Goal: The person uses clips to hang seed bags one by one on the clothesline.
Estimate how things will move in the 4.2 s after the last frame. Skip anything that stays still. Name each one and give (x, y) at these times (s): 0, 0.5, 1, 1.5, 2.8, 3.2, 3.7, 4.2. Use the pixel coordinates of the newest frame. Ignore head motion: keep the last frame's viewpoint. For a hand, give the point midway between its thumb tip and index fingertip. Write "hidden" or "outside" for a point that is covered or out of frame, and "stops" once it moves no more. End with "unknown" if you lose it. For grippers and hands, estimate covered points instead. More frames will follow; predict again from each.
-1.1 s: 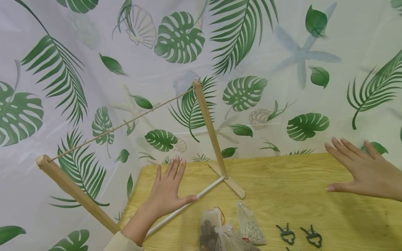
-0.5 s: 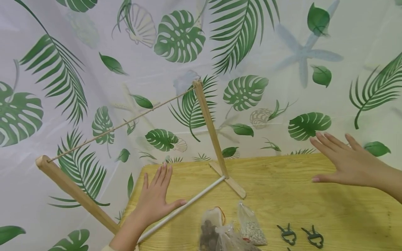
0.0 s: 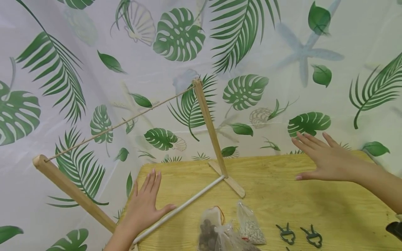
right hand: (292, 153) (269, 148) (249, 143) unknown

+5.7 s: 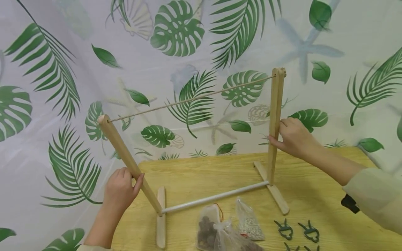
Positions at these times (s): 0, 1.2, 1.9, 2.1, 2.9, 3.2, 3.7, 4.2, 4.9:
wooden clothesline rack: (207, 150) (247, 137) stops
bag of reddish-brown seeds: (246, 245) (246, 245) (246, 245) (246, 245) (246, 245) (246, 245) (246, 245) (246, 245) (254, 249)
left hand: (149, 172) (183, 151) (192, 150) (193, 149) (195, 170) (205, 181) (231, 201) (235, 223) (254, 225)
right hand: (274, 133) (320, 134) (322, 132) (321, 132) (322, 158) (320, 175) (313, 202) (309, 220) (303, 221)

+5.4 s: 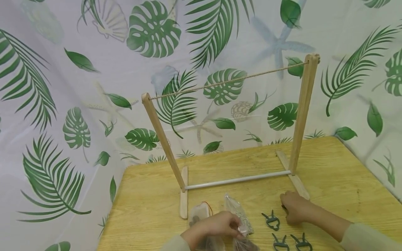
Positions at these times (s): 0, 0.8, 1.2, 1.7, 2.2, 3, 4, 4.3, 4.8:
bag of reddish-brown seeds: (244, 244) (251, 242) (257, 234) (256, 213) (264, 194) (272, 142) (281, 110) (282, 107) (282, 106)
dark green clip: (285, 208) (280, 192) (281, 184) (290, 165) (300, 137) (311, 80) (290, 62) (287, 69) (285, 67)
left hand: (244, 226) (259, 224) (263, 213) (262, 193) (269, 175) (274, 120) (284, 89) (284, 84) (283, 85)
right hand: (286, 205) (273, 191) (276, 180) (284, 163) (293, 139) (302, 88) (284, 64) (282, 70) (279, 76)

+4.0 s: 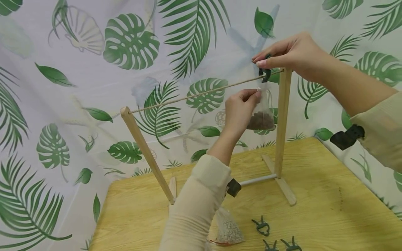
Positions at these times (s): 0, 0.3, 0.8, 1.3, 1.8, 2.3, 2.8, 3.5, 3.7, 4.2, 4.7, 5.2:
dark green clip: (266, 68) (264, 75) (262, 73) (264, 83) stops
left hand: (262, 94) (262, 90) (261, 90) (262, 99) (257, 113) (260, 155) (245, 189) (217, 219) (213, 224) (206, 230) (211, 242) (213, 243)
right hand: (260, 71) (258, 77) (257, 82) (259, 87) (277, 94) (284, 128) (280, 163) (272, 191) (267, 197) (259, 211) stops

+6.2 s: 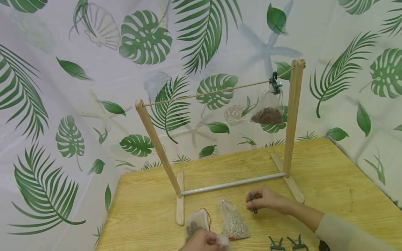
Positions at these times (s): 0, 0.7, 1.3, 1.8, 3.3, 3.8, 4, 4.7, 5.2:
bag of small black seeds: (221, 245) (226, 223) (234, 202) (239, 180) (243, 119) (244, 117) (244, 115) (245, 114) (247, 117)
dark green clip: (253, 202) (254, 181) (258, 160) (260, 137) (252, 76) (239, 75) (239, 76) (241, 80) (241, 83)
left hand: (224, 238) (230, 208) (237, 188) (241, 165) (244, 101) (244, 96) (244, 94) (245, 93) (244, 97)
right hand: (250, 197) (251, 180) (253, 161) (255, 141) (244, 81) (234, 79) (233, 79) (236, 85) (238, 91)

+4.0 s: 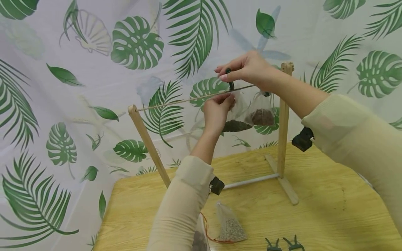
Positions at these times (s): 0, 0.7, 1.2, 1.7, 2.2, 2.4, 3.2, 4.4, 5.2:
dark green clip: (230, 79) (232, 83) (233, 86) (232, 93) stops
dark green clip: (273, 246) (273, 246) (273, 246) (273, 246) (273, 246) (273, 246) (273, 246) (273, 246) (260, 249)
left hand: (237, 97) (237, 95) (236, 100) (232, 106) (226, 126) (225, 137) (220, 187) (228, 214) (229, 213)
right hand: (224, 83) (228, 88) (230, 94) (236, 86) (237, 111) (237, 121) (262, 178) (271, 234) (261, 237)

